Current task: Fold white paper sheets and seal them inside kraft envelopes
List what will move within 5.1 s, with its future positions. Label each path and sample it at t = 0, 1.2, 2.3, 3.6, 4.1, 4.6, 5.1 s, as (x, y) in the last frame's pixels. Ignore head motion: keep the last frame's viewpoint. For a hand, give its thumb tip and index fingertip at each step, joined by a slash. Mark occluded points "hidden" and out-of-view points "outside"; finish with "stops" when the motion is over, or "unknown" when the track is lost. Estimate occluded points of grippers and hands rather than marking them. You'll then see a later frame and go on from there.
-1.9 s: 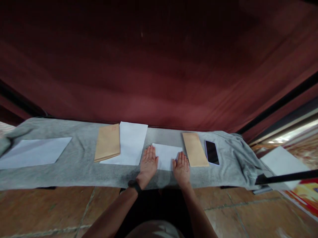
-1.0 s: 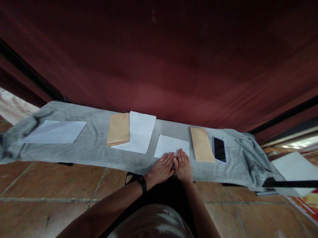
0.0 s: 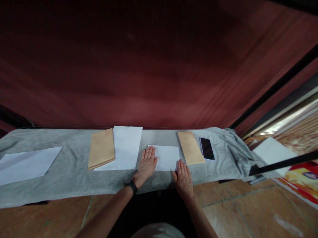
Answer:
folded white paper sheet: (163, 158) (161, 163) (158, 162) (158, 155) stops
left hand: (156, 159)/(154, 149) (157, 151)/(157, 151) (149, 163)/(148, 154) (146, 161)/(146, 165) (148, 161)/(148, 158) (158, 161)/(161, 151) (153, 158)/(151, 149)
right hand: (174, 173)/(178, 162) (174, 171)/(177, 162) (174, 173)/(169, 165) (170, 161)/(170, 162) (170, 161)/(170, 156) (158, 157)/(158, 149) (165, 157)/(168, 149)

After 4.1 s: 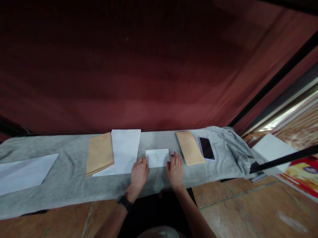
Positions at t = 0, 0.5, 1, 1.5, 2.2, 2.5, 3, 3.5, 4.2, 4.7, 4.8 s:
left hand: (147, 164)/(148, 161) (158, 163)/(160, 153) (153, 161)/(150, 151) (152, 160)/(151, 151) (150, 155)/(152, 150) (151, 154)/(152, 152) (155, 155)/(154, 157) (149, 159)/(144, 149) (163, 174)/(168, 163) stops
right hand: (169, 163)/(169, 157) (158, 159)/(157, 151) (164, 159)/(167, 150) (167, 162)/(168, 153) (165, 166)/(167, 156) (165, 166)/(167, 156) (157, 172)/(159, 157) (170, 160)/(168, 153) (163, 163)/(162, 155) (162, 166)/(161, 157) (162, 167)/(162, 158)

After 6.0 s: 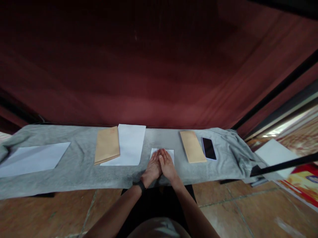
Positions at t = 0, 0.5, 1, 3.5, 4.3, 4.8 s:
kraft envelope: (107, 144) (107, 144) (107, 144) (141, 163) (147, 168) (148, 167)
left hand: (162, 163)/(164, 153) (157, 160)/(157, 150) (156, 160)/(154, 151) (153, 178)/(153, 180) (153, 179)/(158, 158) (155, 175)/(159, 157)
right hand: (161, 158)/(161, 151) (162, 160)/(164, 151) (168, 161)/(171, 152) (156, 169)/(152, 168) (166, 170)/(161, 167) (172, 166)/(168, 166)

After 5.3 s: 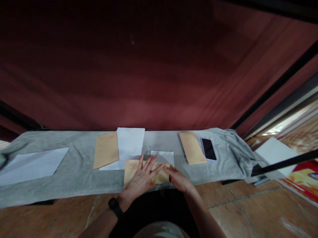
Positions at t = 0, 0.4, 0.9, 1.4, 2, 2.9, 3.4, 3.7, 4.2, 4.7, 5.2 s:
folded white paper sheet: (163, 159) (163, 159) (163, 159) (163, 159) (169, 152) (165, 161) (168, 160) hidden hidden hidden hidden
kraft envelope: (147, 173) (154, 172) (150, 171) (137, 169) (134, 170) (145, 169) (147, 169) (154, 161) (156, 155) (160, 152) (159, 153)
left hand: (155, 181)/(163, 165) (147, 179)/(157, 163) (149, 179)/(157, 162) (140, 177)/(139, 158) (138, 178)/(135, 158) (150, 178)/(150, 158) (150, 177)/(153, 158) (152, 172)/(154, 155) (162, 170)/(159, 166) (161, 167)/(158, 162) (152, 157)/(152, 153)

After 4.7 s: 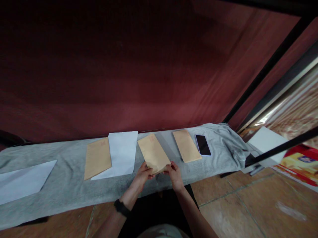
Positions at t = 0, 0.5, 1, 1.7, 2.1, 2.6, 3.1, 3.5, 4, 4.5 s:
left hand: (155, 170)/(153, 165) (146, 160)/(146, 155) (159, 150)/(161, 143) (161, 178)/(163, 166) (161, 182)/(164, 169) (158, 187)/(161, 174) (149, 181)/(152, 170) (157, 155)/(159, 148) (152, 177)/(154, 165) (147, 169)/(148, 161)
right hand: (167, 164)/(165, 163) (163, 170)/(158, 165) (163, 170)/(158, 166) (161, 162)/(158, 156) (156, 155)/(154, 149) (157, 166)/(153, 158) (157, 182)/(154, 169) (156, 182)/(152, 171) (158, 177)/(155, 170) (159, 171)/(155, 167)

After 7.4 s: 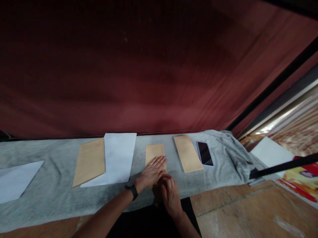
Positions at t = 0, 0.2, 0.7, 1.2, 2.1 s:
left hand: (163, 172)/(167, 162) (159, 180)/(167, 170) (160, 202)/(166, 185) (158, 208)/(164, 187) (153, 207)/(155, 187)
right hand: (164, 186)/(161, 180) (165, 186)/(162, 180) (159, 173)/(157, 164) (159, 165)/(161, 155) (159, 194)/(158, 180)

